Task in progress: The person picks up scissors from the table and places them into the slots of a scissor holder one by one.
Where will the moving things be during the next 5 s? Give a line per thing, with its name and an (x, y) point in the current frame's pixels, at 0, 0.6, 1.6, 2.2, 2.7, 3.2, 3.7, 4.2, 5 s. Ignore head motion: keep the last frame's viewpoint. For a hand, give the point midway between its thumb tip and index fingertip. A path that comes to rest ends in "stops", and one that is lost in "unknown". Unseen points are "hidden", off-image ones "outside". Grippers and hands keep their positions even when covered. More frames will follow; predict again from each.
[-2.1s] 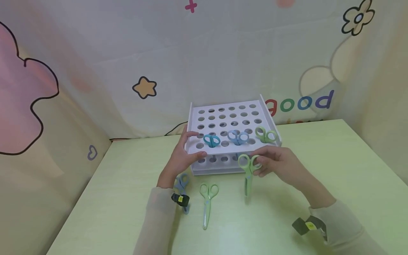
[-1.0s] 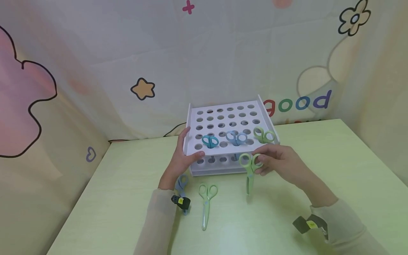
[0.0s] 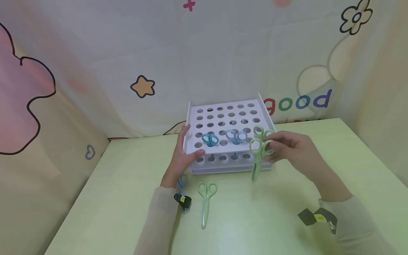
light green scissors: (259, 157) (279, 101) (265, 108) (263, 116) (263, 119) (262, 121) (260, 126) stops
right hand: (265, 142) (288, 92) (270, 98) (266, 105) (266, 110) (266, 113) (265, 119) (271, 115) (256, 134)

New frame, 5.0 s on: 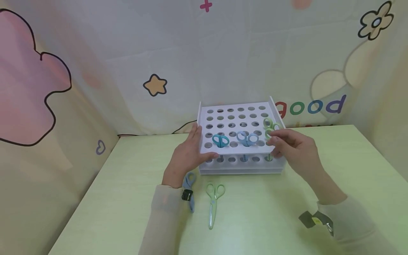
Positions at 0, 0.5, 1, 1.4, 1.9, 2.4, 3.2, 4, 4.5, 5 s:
light green scissors: (214, 201) (214, 201) (214, 201) (214, 201) (214, 200) (214, 202) (221, 189) (227, 176) (236, 164) (243, 144)
right hand: (268, 137) (248, 159) (232, 172) (222, 180) (219, 184) (219, 186) (227, 178) (232, 160) (240, 147) (249, 126)

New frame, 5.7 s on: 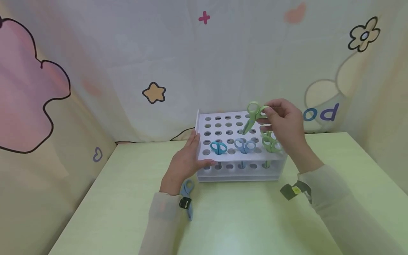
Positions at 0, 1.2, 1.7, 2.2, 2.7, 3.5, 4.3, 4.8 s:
light green scissors: (252, 118) (243, 137) stops
light blue scissors: (188, 196) (188, 196) (188, 196) (188, 196) (188, 196) (188, 196) (189, 191) (192, 185)
left hand: (209, 146) (208, 146) (208, 146) (208, 146) (207, 144) (182, 174) (185, 183) (186, 179)
right hand: (262, 110) (249, 128) (267, 122) (271, 140) (267, 143) stops

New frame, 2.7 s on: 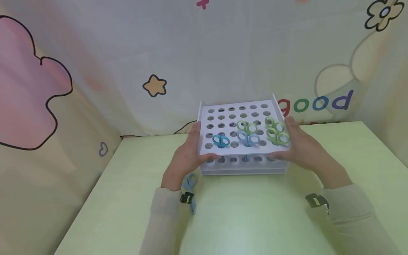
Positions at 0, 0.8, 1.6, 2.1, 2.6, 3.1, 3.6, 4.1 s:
light blue scissors: (191, 191) (191, 191) (192, 186) (194, 180) (189, 173) (182, 165) (183, 162) (188, 151)
left hand: (210, 138) (185, 169) (189, 178) (189, 174) (187, 165) (183, 157) (181, 152) (184, 138)

